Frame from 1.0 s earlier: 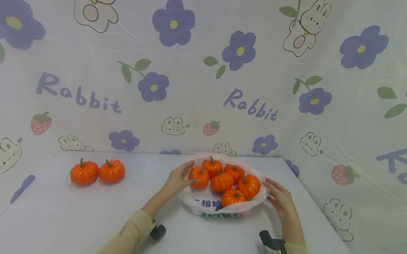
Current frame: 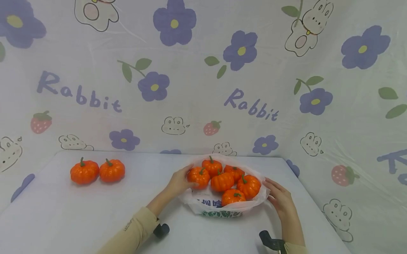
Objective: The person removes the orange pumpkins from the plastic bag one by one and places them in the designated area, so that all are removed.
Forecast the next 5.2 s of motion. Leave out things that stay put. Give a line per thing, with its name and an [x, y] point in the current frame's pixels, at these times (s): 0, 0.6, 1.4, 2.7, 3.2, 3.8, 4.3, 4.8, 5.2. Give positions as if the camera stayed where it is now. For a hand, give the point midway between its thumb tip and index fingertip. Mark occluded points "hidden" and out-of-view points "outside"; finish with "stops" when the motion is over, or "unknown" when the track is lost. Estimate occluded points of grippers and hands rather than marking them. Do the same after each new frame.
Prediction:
orange toy pumpkin: [198, 179] [199, 179] [196, 172] [148, 166] [141, 167] [134, 170] [129, 171] stops
orange toy pumpkin: [85, 173] [85, 173] [85, 173] [85, 173] [85, 173] [80, 174] [74, 174] stops
orange toy pumpkin: [112, 171] [112, 171] [112, 171] [112, 171] [112, 171] [106, 172] [100, 172] stops
left hand: [202, 169] [203, 171] [199, 166] [155, 161] [148, 162] [143, 164] [138, 166] [139, 161] [144, 157]

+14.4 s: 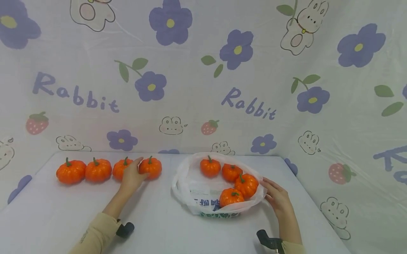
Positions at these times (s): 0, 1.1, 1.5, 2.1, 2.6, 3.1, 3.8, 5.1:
left hand: [157, 162] [177, 158] [190, 162] [210, 167] [220, 172] [227, 181] [230, 188] [231, 190]

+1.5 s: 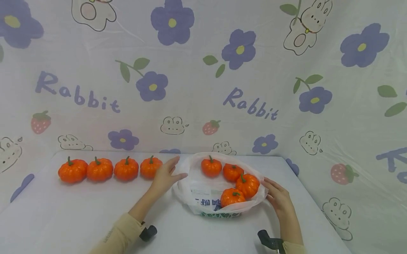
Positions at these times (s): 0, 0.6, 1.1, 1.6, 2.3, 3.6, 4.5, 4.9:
orange toy pumpkin: [233, 198] [233, 198] [233, 198] [233, 198] [233, 197] [234, 198] [230, 196] [218, 192]
left hand: [191, 162] [211, 167] [221, 173] [228, 181] [231, 188] [232, 191] [231, 189] [221, 183]

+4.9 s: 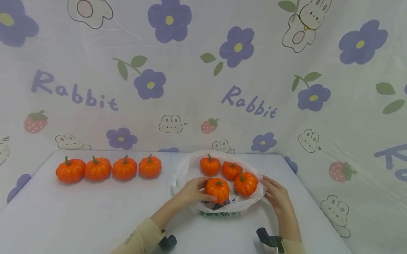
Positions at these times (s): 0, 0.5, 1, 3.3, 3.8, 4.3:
orange toy pumpkin: [217, 190] [199, 182] [177, 174] hidden hidden [64, 194]
left hand: [220, 182] [203, 175] [181, 168] unknown

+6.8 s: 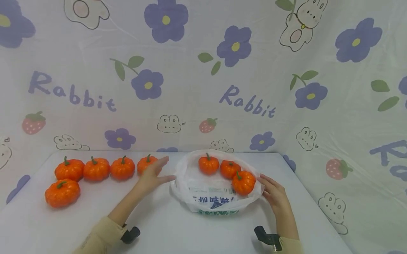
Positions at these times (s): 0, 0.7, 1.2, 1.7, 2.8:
left hand: [181, 163] [201, 168] [214, 171] [226, 172] [240, 179]

